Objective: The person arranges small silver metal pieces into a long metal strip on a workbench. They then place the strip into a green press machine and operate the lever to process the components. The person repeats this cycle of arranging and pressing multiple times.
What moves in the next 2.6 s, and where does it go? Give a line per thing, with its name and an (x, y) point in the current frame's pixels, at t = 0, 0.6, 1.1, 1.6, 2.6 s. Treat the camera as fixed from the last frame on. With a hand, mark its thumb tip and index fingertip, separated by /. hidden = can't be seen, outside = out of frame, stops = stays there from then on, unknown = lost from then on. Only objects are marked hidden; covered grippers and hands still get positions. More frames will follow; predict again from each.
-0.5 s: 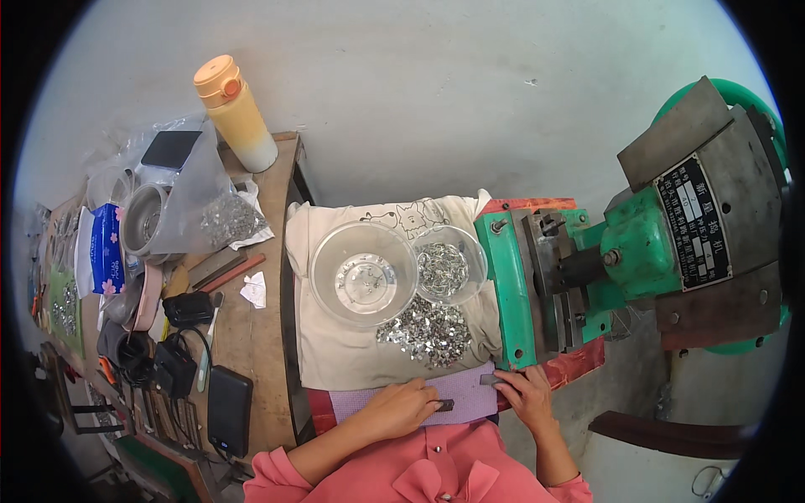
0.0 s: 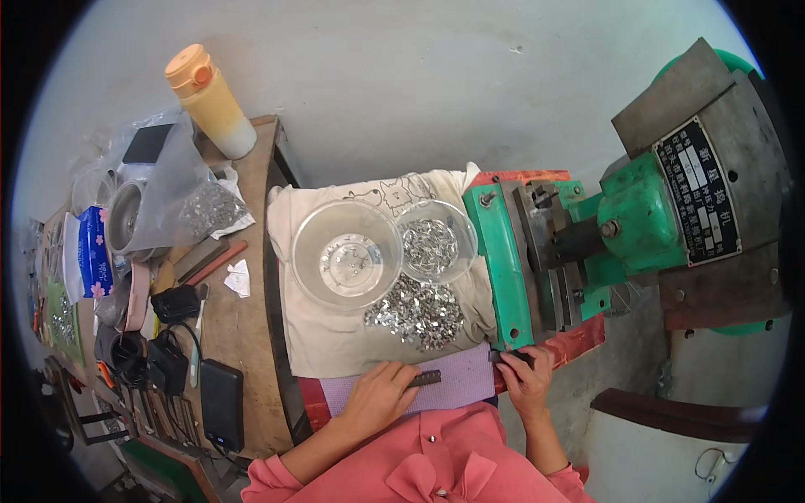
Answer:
left hand: (416, 392)/(414, 375) (415, 388)/(416, 373) (395, 368)/(393, 361) (390, 355)/(385, 349) (397, 355)/(399, 337)
right hand: (500, 366)/(505, 354) (505, 367)/(508, 357) (467, 365)/(460, 351) (466, 339)/(461, 330) (446, 355)/(445, 346)

